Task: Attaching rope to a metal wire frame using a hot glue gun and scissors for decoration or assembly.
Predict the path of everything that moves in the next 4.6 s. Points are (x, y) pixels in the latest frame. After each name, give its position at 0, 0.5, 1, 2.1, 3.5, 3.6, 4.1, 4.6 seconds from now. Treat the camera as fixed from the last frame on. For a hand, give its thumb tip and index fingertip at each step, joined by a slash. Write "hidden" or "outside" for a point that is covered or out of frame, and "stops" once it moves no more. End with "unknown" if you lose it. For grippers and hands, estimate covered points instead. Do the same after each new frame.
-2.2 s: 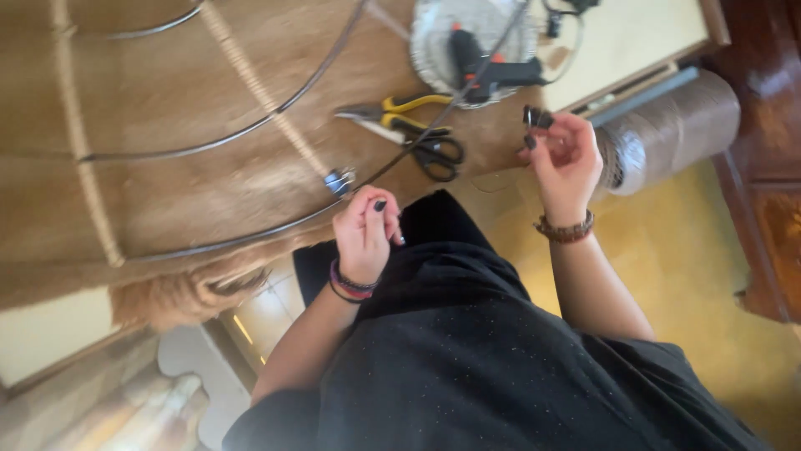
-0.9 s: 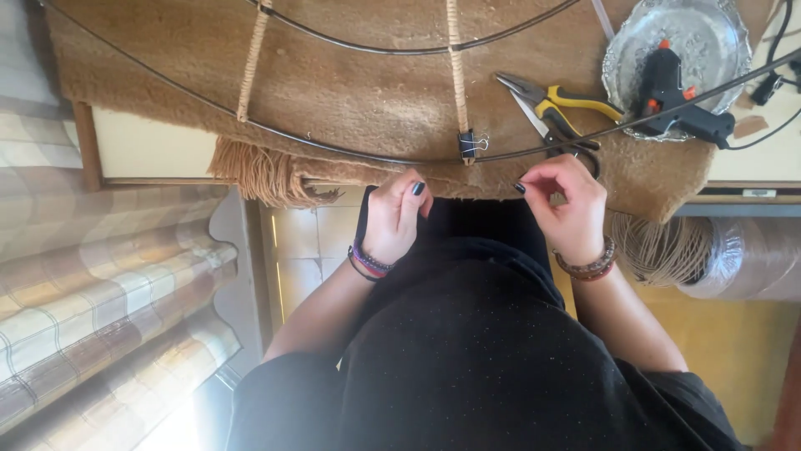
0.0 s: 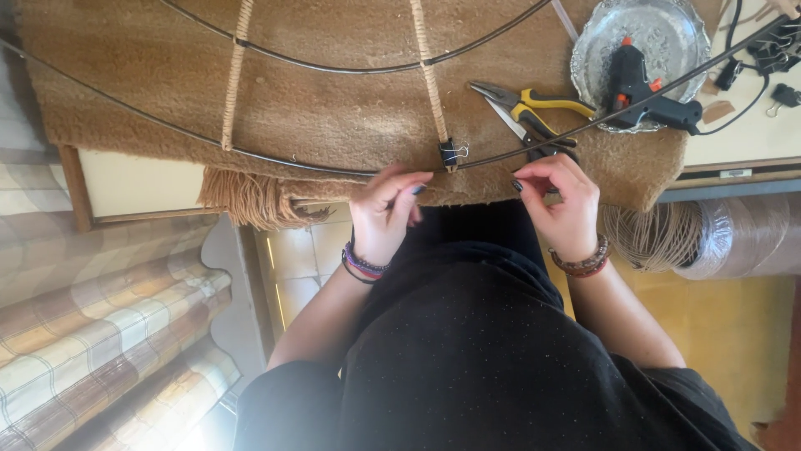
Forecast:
rope-wrapped metal wire frame: (363, 65) (363, 65) (371, 71) (364, 32) stops
black binder clip: (449, 153) (449, 153) (452, 152) (572, 125) hidden hidden hidden hidden
black hot glue gun: (638, 95) (638, 95) (638, 95) (638, 95) (640, 92) (646, 86) (653, 52) (714, 35)
round silver plate: (641, 60) (641, 60) (641, 60) (641, 60) (641, 60) (650, 59) (636, 33) (647, 32)
yellow-handled pliers: (526, 104) (526, 104) (526, 104) (526, 104) (525, 104) (528, 104) (545, 112) (589, 122)
black-handled scissors: (532, 140) (532, 140) (532, 140) (532, 140) (560, 157) (560, 158) (564, 155) (586, 141)
left hand: (418, 183)/(427, 168) (404, 176)/(404, 157) (404, 180)/(413, 172) (436, 198)/(433, 167) (570, 190)/(585, 112) (571, 186)/(589, 113) (567, 162)/(590, 90) (584, 117)/(605, 104)
right hand: (521, 176)/(520, 175) (507, 156)/(504, 143) (470, 146)/(486, 148) (594, 134)/(599, 111) (652, 126)/(677, 88) (657, 122)/(684, 85) (664, 82)/(699, 69) (718, 50)/(728, 54)

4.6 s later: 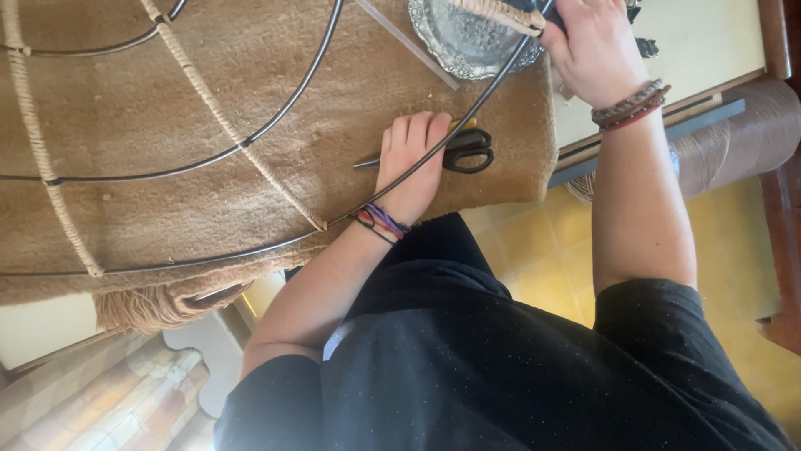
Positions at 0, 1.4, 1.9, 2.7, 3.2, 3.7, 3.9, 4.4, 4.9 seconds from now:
rope-wrapped metal wire frame: (200, 106) (200, 106) (200, 106) (200, 106) outside outside outside outside outside
black hot glue gun: (538, 10) (585, 16) (527, 3) (516, 11) stops
round silver plate: (476, 23) (493, 18) outside stops
yellow-handled pliers: (451, 129) hidden hidden outside stops
black-handled scissors: (451, 152) hidden hidden outside stops
left hand: (433, 135)/(446, 118) outside (553, 58)/outside (282, 274)/(280, 234) (210, 53)/outside outside outside unknown
right hand: (548, 24)/(560, 24) (608, 64)/(596, 46) (546, 45)/(553, 21) (455, 158)/(461, 134) outside outside outside outside/(746, 49) outside/(761, 46)

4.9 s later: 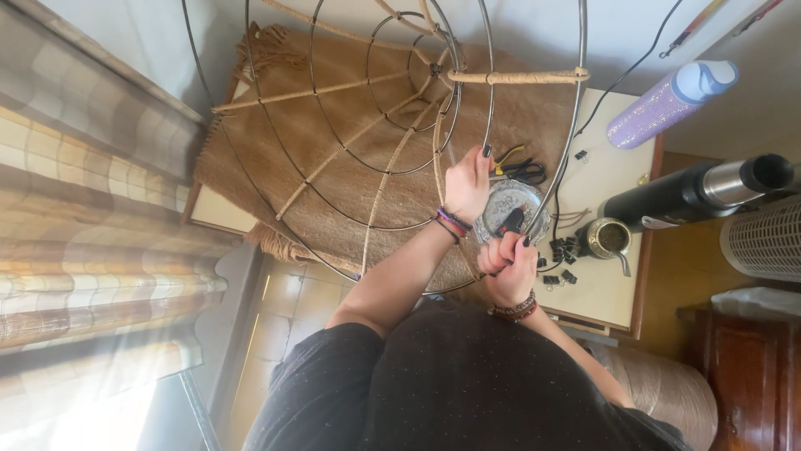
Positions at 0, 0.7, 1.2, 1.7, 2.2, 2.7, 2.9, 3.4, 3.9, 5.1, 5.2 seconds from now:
rope-wrapped metal wire frame: (394, 113) (399, 73) (384, 39) (386, 31) (444, 77) (461, 126) (461, 126) (438, 144) (440, 138) outside outside
yellow binder clip: hidden hidden hidden outside (548, 279) (582, 268) (582, 268) (582, 268) (582, 268) (582, 268) hidden
left hand: (482, 148)/(489, 168) outside unknown
right hand: (529, 235)/(512, 263) (535, 257)/(514, 278) (537, 259)/(513, 275) (541, 259)/(528, 259) (549, 281)/(563, 274) (581, 277)/(604, 282) (602, 309)/(609, 289) (727, 294)/(754, 278) (705, 220)/(695, 212) (702, 134)/(694, 125) (691, 141)/(661, 161)

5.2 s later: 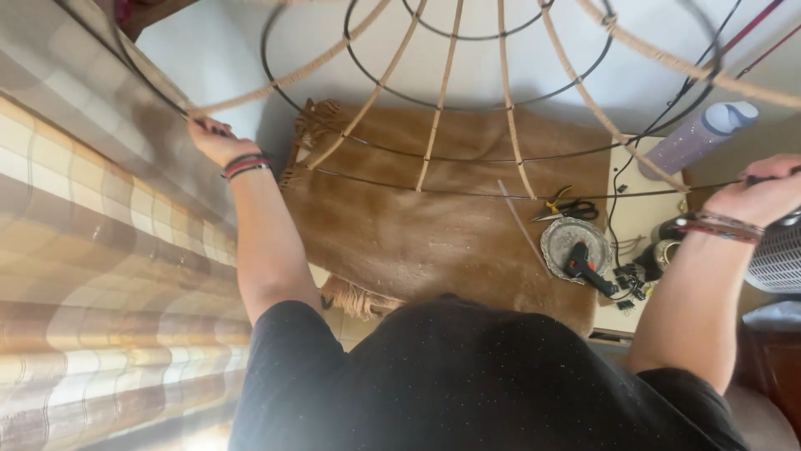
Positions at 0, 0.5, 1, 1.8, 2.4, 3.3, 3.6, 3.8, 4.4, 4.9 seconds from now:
rope-wrapped metal wire frame: (469, 69) (474, 80) (551, 253) outside (503, 358) (439, 221) (422, 198) (415, 189) (418, 194) (411, 187)
left hand: (191, 122)/(210, 139) (309, 178)/(295, 145) outside outside outside (328, 309)/(315, 295) (340, 258)/(331, 233) (342, 256)/(327, 234) (284, 325)/(277, 317) (280, 319)/(297, 314)
right hand: (800, 167)/(778, 185) outside/(779, 215) (690, 301)/(670, 312) (476, 275)/(509, 281) (482, 301)/(514, 281) (457, 295)/(476, 292) (443, 268)/(464, 270) (430, 259)/(450, 261) (420, 257)/(441, 258) (418, 250)/(439, 251)

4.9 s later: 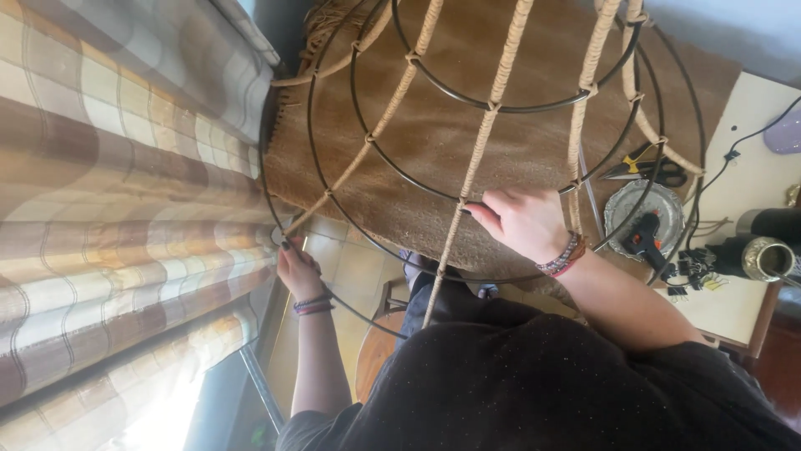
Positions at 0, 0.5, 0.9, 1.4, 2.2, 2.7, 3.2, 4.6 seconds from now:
rope-wrapped metal wire frame: (482, 119) (474, 121) (438, 127) (417, 124) (398, 130) (398, 133) (396, 134) (432, 136)
round silver plate: (643, 220) (643, 220) (643, 220) (643, 220) (643, 220) (643, 220) (661, 233) (663, 240)
yellow-handled pliers: (632, 164) (632, 164) (632, 164) (632, 164) (632, 164) (632, 164) (676, 166) (678, 169)
black-handled scissors: (660, 173) (660, 173) (660, 173) (660, 173) (660, 173) (660, 173) (694, 184) (686, 191)
translucent glue stick: (589, 194) (589, 194) (589, 194) (589, 194) (646, 185) (614, 129) hidden (647, 146)
left hand: (283, 244)/(302, 240) (361, 207)/(325, 191) (527, 259)/(509, 257) (535, 245)/(516, 249) (532, 223)/(520, 231) (531, 223)/(522, 225) (510, 236)/(503, 238) (472, 227)/(473, 215)
right hand: (470, 208)/(496, 212) (478, 181)/(500, 187) (520, 184)/(519, 169) (643, 239)/(647, 231) (624, 214)/(640, 193) (599, 179)/(611, 156) (630, 196)/(652, 172) (626, 203)/(641, 174)

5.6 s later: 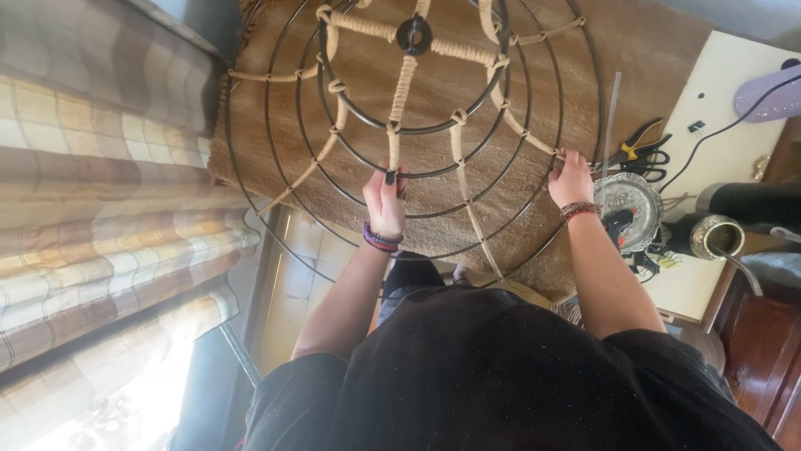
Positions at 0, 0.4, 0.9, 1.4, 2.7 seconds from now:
left hand: (389, 171)/(407, 185) (358, 194)/(372, 180) (348, 252)/(366, 247) (289, 297)/(278, 280) (351, 201)/(357, 211)
right hand: (555, 170)/(564, 152) (560, 225)/(564, 214) (530, 281)/(518, 284) (515, 279)/(521, 283) (435, 216)/(426, 230)

